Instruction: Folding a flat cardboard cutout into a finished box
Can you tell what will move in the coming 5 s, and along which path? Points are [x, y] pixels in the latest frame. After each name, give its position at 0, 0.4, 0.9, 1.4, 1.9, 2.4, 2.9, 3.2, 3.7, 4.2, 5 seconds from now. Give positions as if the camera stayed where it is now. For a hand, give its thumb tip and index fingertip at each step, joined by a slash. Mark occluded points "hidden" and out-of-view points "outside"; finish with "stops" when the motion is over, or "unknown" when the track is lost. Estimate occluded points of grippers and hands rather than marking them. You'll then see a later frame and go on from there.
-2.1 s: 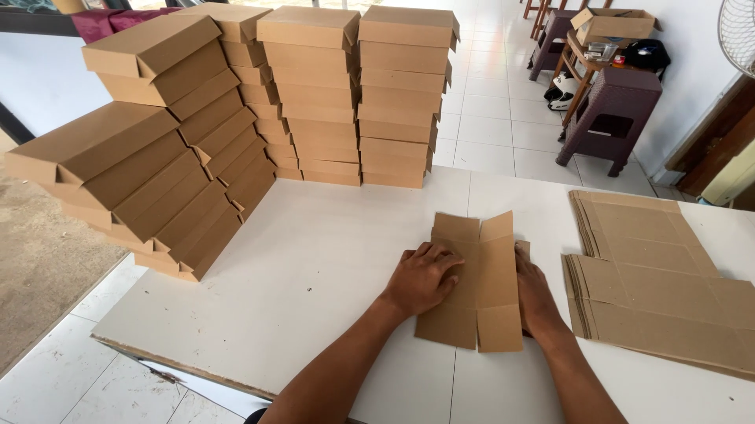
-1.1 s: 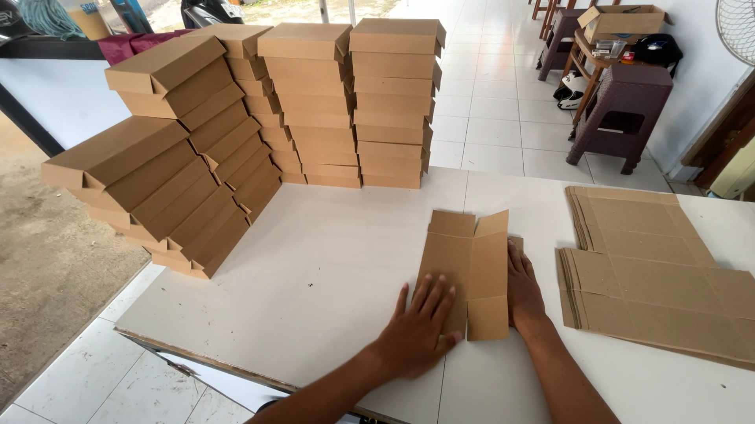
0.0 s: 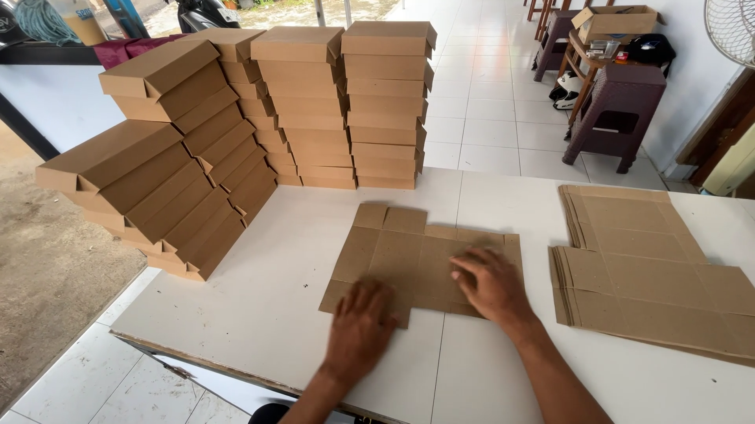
flat brown cardboard box cutout: [419, 267] [423, 268] [433, 278] [445, 314] [443, 300] [450, 303] [447, 307] [449, 311] [452, 309] [456, 320] [457, 320]
left hand: [391, 318]/[390, 289] [376, 301]/[373, 271] [410, 292]/[386, 271] [433, 289]/[431, 277] [426, 275]/[399, 229] [403, 250]/[392, 218] [429, 268]/[432, 238] [428, 259]/[433, 237] [427, 230]/[445, 224] [405, 258]/[409, 248] [418, 256]/[424, 216]
right hand: [456, 275]/[452, 259] [497, 254]/[513, 233] [525, 247]/[528, 251] [505, 257]/[514, 242] [509, 247]/[528, 215] [468, 258]/[459, 252] [463, 271]/[468, 245] [476, 261]/[478, 246] [464, 255]/[463, 229] [516, 263]/[504, 264] [494, 253]/[505, 221]

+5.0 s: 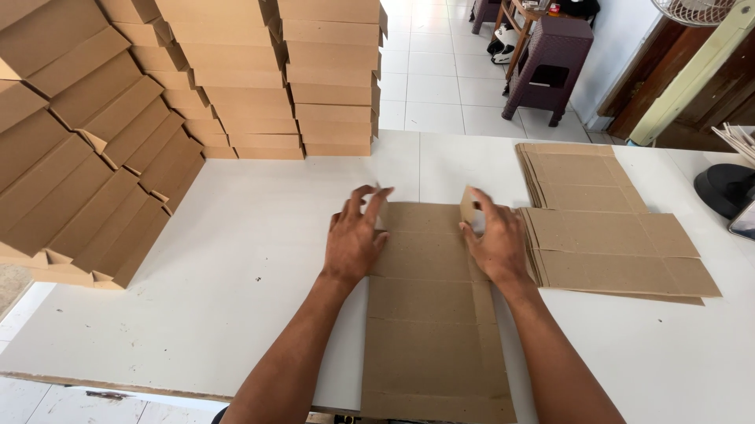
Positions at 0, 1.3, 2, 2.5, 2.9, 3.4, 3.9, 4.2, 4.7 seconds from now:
flat brown cardboard box cutout: [431, 300] [430, 297] [431, 306] [428, 294] [426, 294] [426, 295] [422, 284] stops
left hand: [384, 236]/[388, 191] [404, 234]/[397, 222] [415, 248]/[410, 197] [386, 224]/[401, 218] [413, 248]/[414, 225] [381, 223]/[379, 212] [364, 211]/[355, 181] [363, 222]/[334, 190] [358, 220]/[361, 190]
right hand: [462, 225]/[473, 190] [439, 235]/[443, 210] [432, 243]/[444, 205] [471, 222]/[453, 217] [421, 245]/[418, 224] [465, 228]/[468, 221] [475, 218]/[492, 186] [451, 240]/[484, 198] [469, 232]/[483, 193]

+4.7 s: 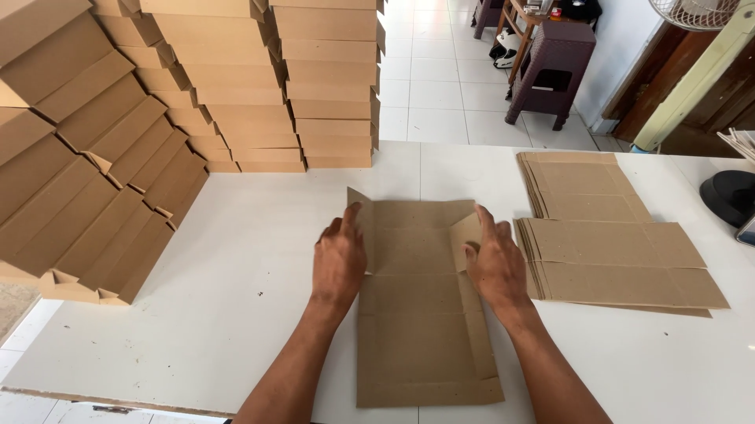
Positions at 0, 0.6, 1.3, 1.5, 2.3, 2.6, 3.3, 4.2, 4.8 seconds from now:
flat brown cardboard box cutout: [421, 294] [424, 295] [423, 296] [424, 298] [404, 289] [400, 285] [398, 265] [444, 248] [394, 254]
left hand: [356, 236]/[359, 207] [394, 259]/[399, 230] [373, 227]/[387, 217] [397, 231]/[403, 213] [350, 246]/[364, 218] [389, 283]/[389, 234] [403, 268]/[382, 224] [382, 254]/[383, 225] [363, 266]/[373, 226]
right hand: [467, 247]/[480, 207] [434, 262]/[435, 232] [465, 240]/[443, 226] [448, 234]/[436, 214] [446, 251]/[444, 232] [448, 246]/[448, 241] [466, 241]/[480, 214] [524, 200]/[489, 204] [406, 259]/[412, 234]

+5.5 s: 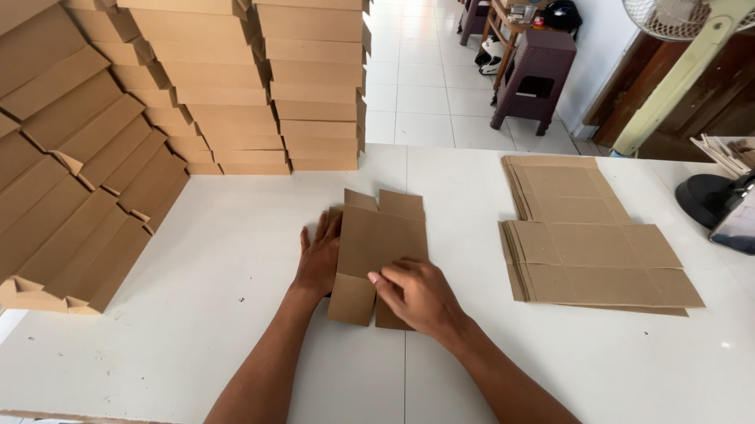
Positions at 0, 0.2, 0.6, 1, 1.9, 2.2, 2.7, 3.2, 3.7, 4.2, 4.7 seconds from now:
flat brown cardboard box cutout: [381, 256] [384, 259] [382, 260] [388, 259] [388, 262] [403, 260] [389, 263] [393, 262] [383, 265] [405, 253] [390, 248]
left hand: [354, 265]/[358, 220] [329, 258]/[341, 228] [324, 257]/[338, 230] [352, 234]/[362, 208] [360, 247]/[373, 229] [356, 253]/[375, 241] [359, 249]/[372, 229] [346, 253]/[367, 234] [342, 253]/[378, 240] [332, 238]/[331, 190] [305, 225]/[303, 209]
right hand: [373, 274]/[395, 297] [404, 256]/[401, 248] [405, 260]/[400, 243] [402, 260]/[399, 240] [382, 292]/[376, 267] [375, 298]/[354, 280] [386, 279]/[378, 270] [413, 273]/[397, 260] [368, 311]/[352, 287] [456, 248]/[438, 242] [434, 260]/[428, 234]

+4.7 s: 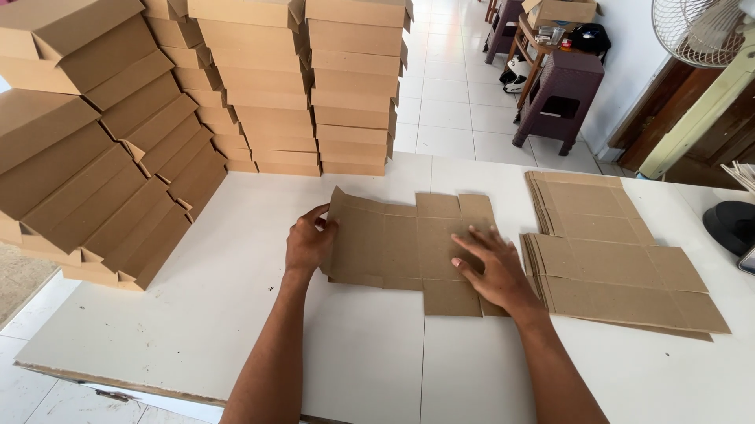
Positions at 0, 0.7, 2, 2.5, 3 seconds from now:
flat brown cardboard box cutout: [413, 250] [417, 258] [437, 268] [439, 269] [422, 263]
left hand: [334, 222]/[332, 207] [359, 242]/[343, 203] [421, 248]/[414, 224] [404, 269]/[411, 240] [359, 236]/[364, 230]
right hand: [455, 263]/[451, 239] [443, 262]/[441, 241] [442, 267]/[435, 250] [436, 267]/[431, 244] [450, 258]/[447, 240]

